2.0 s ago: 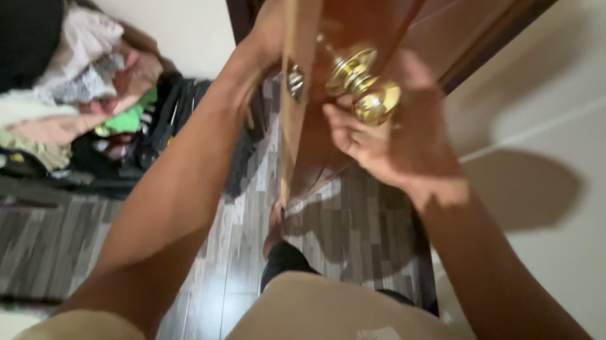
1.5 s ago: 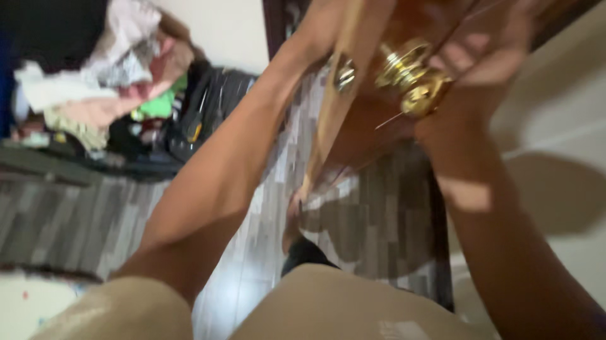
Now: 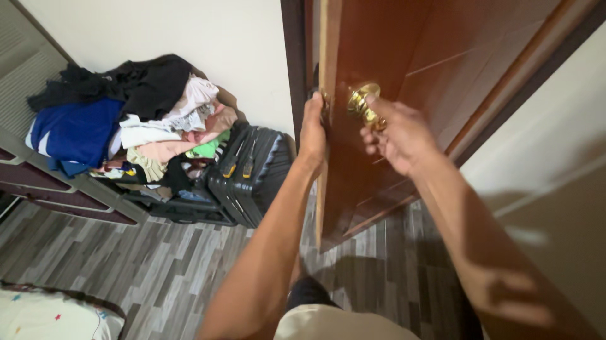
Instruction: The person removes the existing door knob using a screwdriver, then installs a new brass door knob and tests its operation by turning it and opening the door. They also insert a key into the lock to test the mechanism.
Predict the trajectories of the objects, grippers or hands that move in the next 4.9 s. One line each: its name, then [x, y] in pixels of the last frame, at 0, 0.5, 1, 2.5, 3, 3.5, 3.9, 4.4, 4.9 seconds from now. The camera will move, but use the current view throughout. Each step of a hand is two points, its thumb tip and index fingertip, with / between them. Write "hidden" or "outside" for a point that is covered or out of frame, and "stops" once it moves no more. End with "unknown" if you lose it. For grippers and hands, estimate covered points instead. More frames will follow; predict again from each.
reddish-brown wooden door: [398, 104] [405, 90] [407, 97] [406, 104] [390, 100] [389, 129] [392, 133] [378, 131] [374, 139]
brass door knob with lock button: [371, 109] [378, 120] stops
brass door knob with keyhole: hidden hidden hidden hidden hidden [334, 85] [328, 80] [310, 64] [277, 26]
left hand: [315, 99]/[331, 97] [313, 108]/[334, 108] [314, 105]/[335, 101] [305, 102]/[327, 112] [345, 81]/[345, 91] [365, 97]/[372, 106] [351, 110]/[369, 101] [328, 105]/[358, 89] [315, 99]/[346, 73]
right hand: [375, 98]/[369, 108] [385, 100]/[368, 112] [394, 124]/[382, 107] [397, 125]/[384, 120] [392, 197]/[377, 195] [386, 162]/[388, 158] [384, 132]/[405, 130] [411, 158]/[414, 157] [373, 112]/[398, 114]

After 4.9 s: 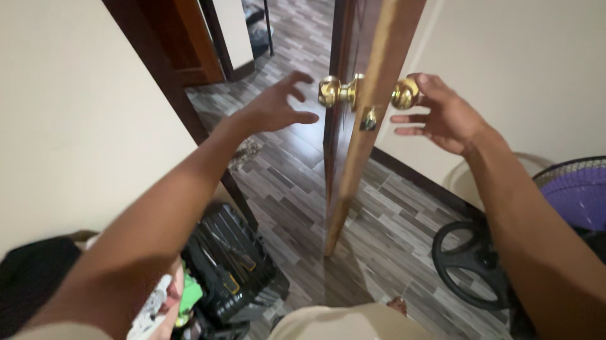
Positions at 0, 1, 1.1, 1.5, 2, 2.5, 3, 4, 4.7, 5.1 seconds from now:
reddish-brown wooden door: [365, 118] [313, 104] [307, 105] [286, 94] [278, 72] [263, 68] [266, 69] [270, 73] [263, 73] [256, 74]
brass door knob with lock button: [404, 93] [312, 84] [296, 82] [244, 68] [220, 57] [196, 47] [203, 49] [214, 54] [211, 50] [194, 43]
left hand: [315, 123]/[309, 85] [305, 301]/[302, 308] [309, 294]/[307, 301] outside [244, 231]/[248, 235] [258, 208]/[259, 211] [279, 240]/[280, 245] [310, 305]/[313, 314] [303, 311]/[306, 318] [301, 311]/[306, 315]
right hand: [414, 87]/[404, 79] [304, 103]/[315, 86] [293, 100]/[302, 86] [233, 78]/[251, 80] [204, 53]/[217, 66] [183, 41]/[194, 53] [202, 28]/[203, 55] [209, 34]/[220, 48] [210, 35]/[201, 53] [195, 26]/[190, 53]

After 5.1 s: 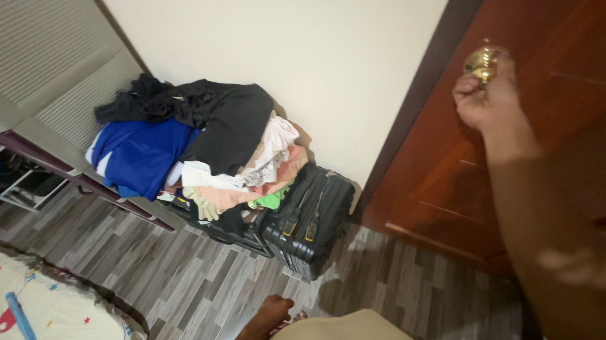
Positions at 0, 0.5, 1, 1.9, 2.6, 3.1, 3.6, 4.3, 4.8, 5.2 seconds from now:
reddish-brown wooden door: [497, 142] [503, 149] [503, 149] [500, 150] [507, 176] [545, 265] outside [548, 251] [518, 160] [500, 141]
brass door knob with lock button: [484, 69] [484, 79] [485, 76] [487, 76] [523, 181] [603, 327] outside [581, 302] [503, 135] [495, 94]
brass door knob with keyhole: hidden hidden hidden hidden [472, 116] [524, 223] [550, 288] [507, 199] hidden hidden
left hand: [290, 304]/[289, 309] [294, 313]/[293, 313] [294, 322]/[294, 316] [293, 317]/[289, 321] [347, 218]/[349, 210] [546, 222]/[555, 214] outside/[575, 297] [338, 296]/[354, 287] [278, 298]/[276, 297] [270, 296]/[268, 300]
right hand: [504, 56]/[470, 73] [487, 91]/[486, 86] [482, 89]/[482, 86] [506, 65]/[481, 64] [496, 188]/[502, 194] outside/[585, 316] outside [595, 305]/[595, 293] [477, 142]/[503, 128] [471, 99]/[510, 88]

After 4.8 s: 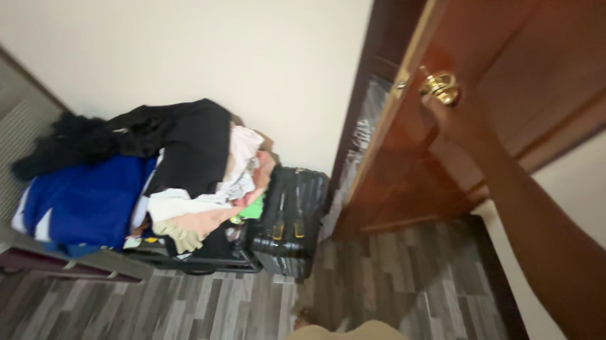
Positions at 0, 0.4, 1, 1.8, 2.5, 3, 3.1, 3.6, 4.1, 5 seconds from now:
reddish-brown wooden door: [459, 109] [440, 100] [472, 92] stops
brass door knob with lock button: [445, 91] [426, 61] [421, 49] hidden hidden hidden hidden hidden hidden [433, 49]
left hand: [284, 300]/[282, 301] [276, 301]/[274, 307] [273, 314]/[270, 324] outside unknown
right hand: [428, 101]/[443, 85] [410, 68]/[435, 54] [416, 54]/[413, 56] outside unknown

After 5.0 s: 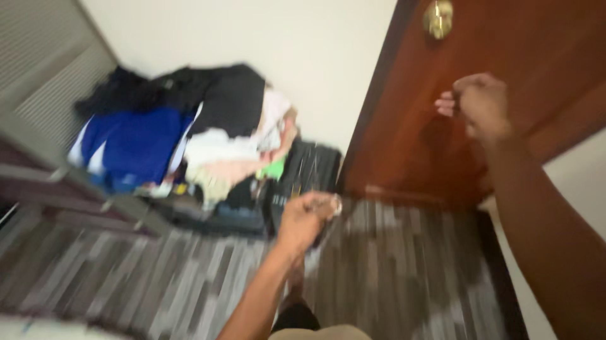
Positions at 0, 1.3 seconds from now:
bunch of silver keys: [327, 205] [402, 81]
left hand: [335, 203]/[337, 202] [408, 90]/[409, 92]
right hand: [459, 84]/[452, 85] [449, 18]/[430, 27]

